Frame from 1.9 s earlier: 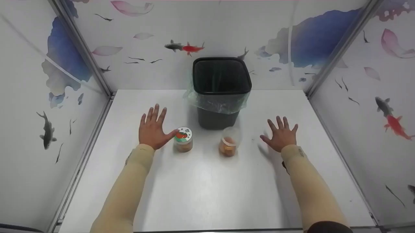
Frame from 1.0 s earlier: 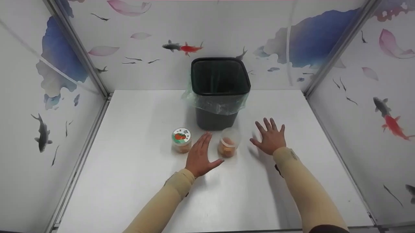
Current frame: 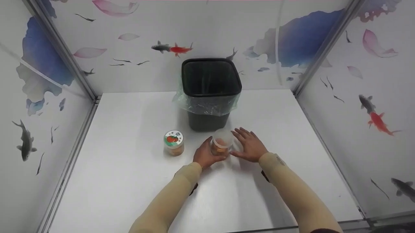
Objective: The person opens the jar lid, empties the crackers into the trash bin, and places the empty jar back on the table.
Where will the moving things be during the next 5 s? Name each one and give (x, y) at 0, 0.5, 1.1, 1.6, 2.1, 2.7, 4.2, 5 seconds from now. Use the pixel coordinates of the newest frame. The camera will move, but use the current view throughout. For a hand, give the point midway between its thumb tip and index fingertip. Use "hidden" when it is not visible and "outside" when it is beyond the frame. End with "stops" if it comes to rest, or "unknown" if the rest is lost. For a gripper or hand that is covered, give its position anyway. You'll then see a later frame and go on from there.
right hand: (234, 142) (230, 141) (226, 140) stops

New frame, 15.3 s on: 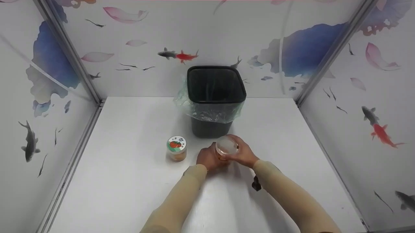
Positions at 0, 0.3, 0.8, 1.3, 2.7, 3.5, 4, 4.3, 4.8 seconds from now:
translucent round jar lid: (226, 146) (226, 146) (226, 146) (227, 146) (254, 140) (250, 150) stops
right hand: (227, 147) (227, 147) (228, 147) (226, 146) (254, 140) (251, 150) stops

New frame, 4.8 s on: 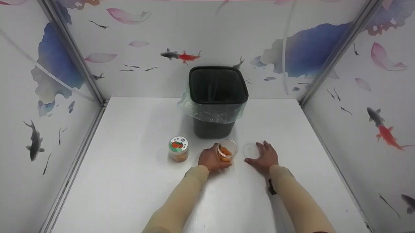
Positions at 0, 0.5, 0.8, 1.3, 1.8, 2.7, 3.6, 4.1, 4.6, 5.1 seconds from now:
clear plastic jar: (226, 151) (226, 151) (226, 151) (226, 151) (227, 150) (226, 152) (184, 100) (175, 78) (179, 77) (185, 78)
bunch of orange crackers: (225, 153) (225, 154) (225, 154) (225, 154) (225, 154) (225, 155) (184, 105) (171, 86) (175, 80) (184, 80)
left hand: (228, 154) (228, 154) (228, 154) (229, 154) (228, 154) (229, 155) (193, 106) (177, 85) (178, 79) (183, 75)
right hand: (254, 152) (255, 151) (260, 137) (253, 105) unknown

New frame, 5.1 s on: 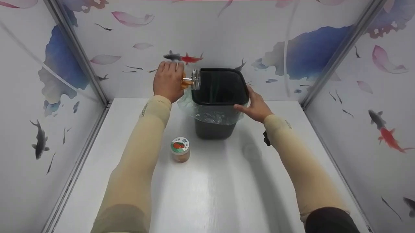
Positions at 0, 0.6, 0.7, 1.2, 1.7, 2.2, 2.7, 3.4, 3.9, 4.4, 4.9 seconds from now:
clear plastic jar: (187, 80) (195, 80) (196, 80) (197, 81) (198, 80) (197, 80) (198, 77) (208, 108) (229, 143) (231, 150) (235, 151)
bunch of orange crackers: (186, 82) (194, 82) (197, 83) (197, 87) hidden hidden hidden hidden hidden hidden hidden
left hand: (185, 77) (191, 76) (192, 76) (193, 75) (194, 72) (192, 73) (195, 77) (210, 109) (232, 143) (234, 152) (237, 154)

